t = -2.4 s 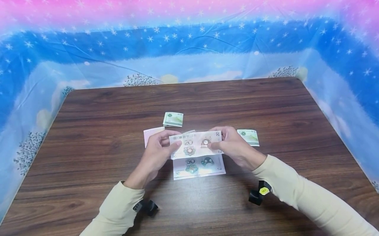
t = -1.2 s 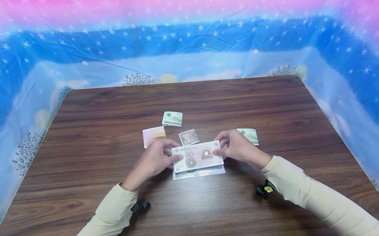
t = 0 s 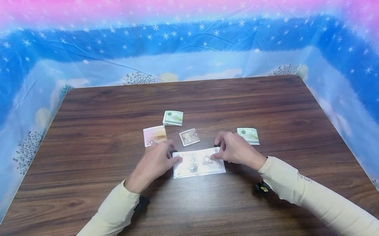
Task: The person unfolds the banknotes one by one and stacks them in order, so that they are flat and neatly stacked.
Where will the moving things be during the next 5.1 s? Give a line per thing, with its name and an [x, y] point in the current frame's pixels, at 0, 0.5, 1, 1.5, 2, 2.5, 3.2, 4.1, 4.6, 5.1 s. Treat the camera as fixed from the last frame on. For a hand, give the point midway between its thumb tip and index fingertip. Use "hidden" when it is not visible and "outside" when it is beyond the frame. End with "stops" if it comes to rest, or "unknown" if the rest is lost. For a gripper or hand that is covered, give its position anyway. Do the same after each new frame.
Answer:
pink 20 banknote: [155, 136] [155, 136] [156, 137] [159, 138] [161, 139] [164, 138] [175, 135] [191, 136] [193, 136] [193, 137]
left hand: [176, 153] [161, 143] [159, 148] [161, 148] [163, 147] [159, 141] [161, 135] [183, 134] [188, 134] [181, 134]
right hand: [210, 151] [188, 143] [170, 140] [168, 138] [168, 136] [170, 136] [182, 134] [192, 137] [190, 139] [198, 139]

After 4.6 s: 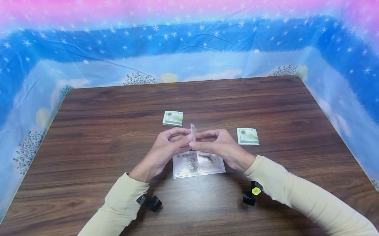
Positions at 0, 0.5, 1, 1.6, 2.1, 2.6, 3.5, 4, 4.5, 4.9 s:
pink 20 banknote: [193, 136] [193, 137] [198, 140] [197, 149] [198, 160] [198, 162] stops
green banknote: [248, 136] [248, 136] [248, 136] [248, 136] [248, 136] [248, 136] [248, 136] [249, 137] [244, 130] [222, 132]
left hand: [188, 134] [181, 134] [177, 138] [175, 147] [178, 155] [177, 157] [169, 147] [169, 148] [174, 144] [185, 141]
right hand: [190, 139] [198, 139] [205, 138] [207, 145] [211, 155] [208, 152] [242, 132] [245, 133] [242, 123] [222, 126]

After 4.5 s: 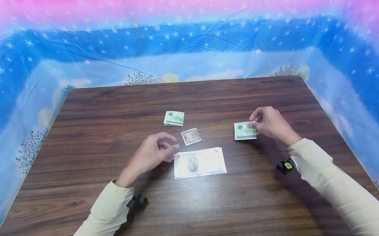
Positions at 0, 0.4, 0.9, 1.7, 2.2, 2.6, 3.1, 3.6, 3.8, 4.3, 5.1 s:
green banknote: [245, 130] [223, 133] [202, 146] [195, 138] [194, 140] [198, 141] [199, 142] [197, 148] [198, 153] [199, 162] [198, 161]
left hand: [175, 144] [186, 141] [190, 143] [191, 136] [190, 134] [185, 135] [182, 137] [180, 143] [180, 149] [182, 157] [170, 128]
right hand: [243, 123] [223, 126] [204, 137] [192, 138] [194, 137] [200, 138] [203, 138] [208, 141] [209, 145] [209, 153] [207, 133]

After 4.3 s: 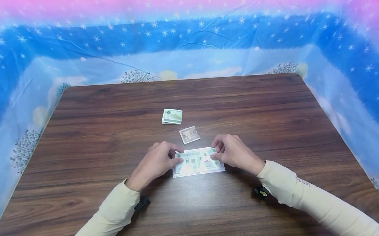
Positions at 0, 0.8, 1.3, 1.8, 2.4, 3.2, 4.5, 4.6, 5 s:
green banknote: [172, 117] [172, 117] [174, 117] [181, 115] [187, 114] [186, 118] [192, 128] [193, 130] [193, 136]
left hand: [180, 155] [168, 126] [172, 123] [179, 124] [185, 122] [175, 120] [177, 128] [176, 129] [175, 136]
right hand: [208, 151] [205, 132] [194, 119] [188, 114] [191, 111] [192, 117] [196, 127] [197, 129] [201, 135]

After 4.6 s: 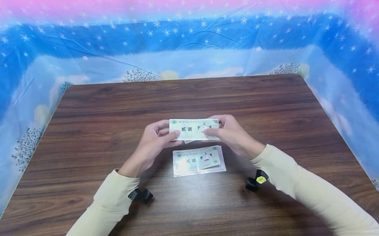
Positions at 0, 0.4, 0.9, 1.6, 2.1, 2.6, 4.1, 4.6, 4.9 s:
green banknote: [194, 130] [195, 135] [199, 157] stops
small brown banknote: [189, 142] [189, 142] [189, 142] [189, 142] [189, 142] [189, 142] [189, 142] [194, 133] [196, 132]
left hand: [177, 129] [177, 136] [181, 153] [178, 167] [180, 167] [186, 161] [182, 152] [187, 147] [188, 146]
right hand: [199, 128] [203, 135] [209, 150] [212, 159] [214, 162] [202, 162] [207, 152] [202, 135] [200, 130]

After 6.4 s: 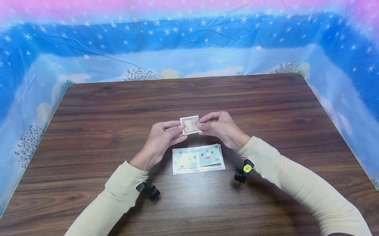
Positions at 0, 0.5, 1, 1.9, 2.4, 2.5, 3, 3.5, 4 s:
small brown banknote: [191, 125] [191, 124] [190, 128] [194, 136] [197, 155] stops
left hand: [181, 125] [186, 124] [184, 127] [179, 137] [184, 151] [184, 153] [183, 157] stops
right hand: [194, 124] [188, 127] [192, 129] [199, 131] [203, 149] [202, 151] [202, 154] [203, 156] [206, 155]

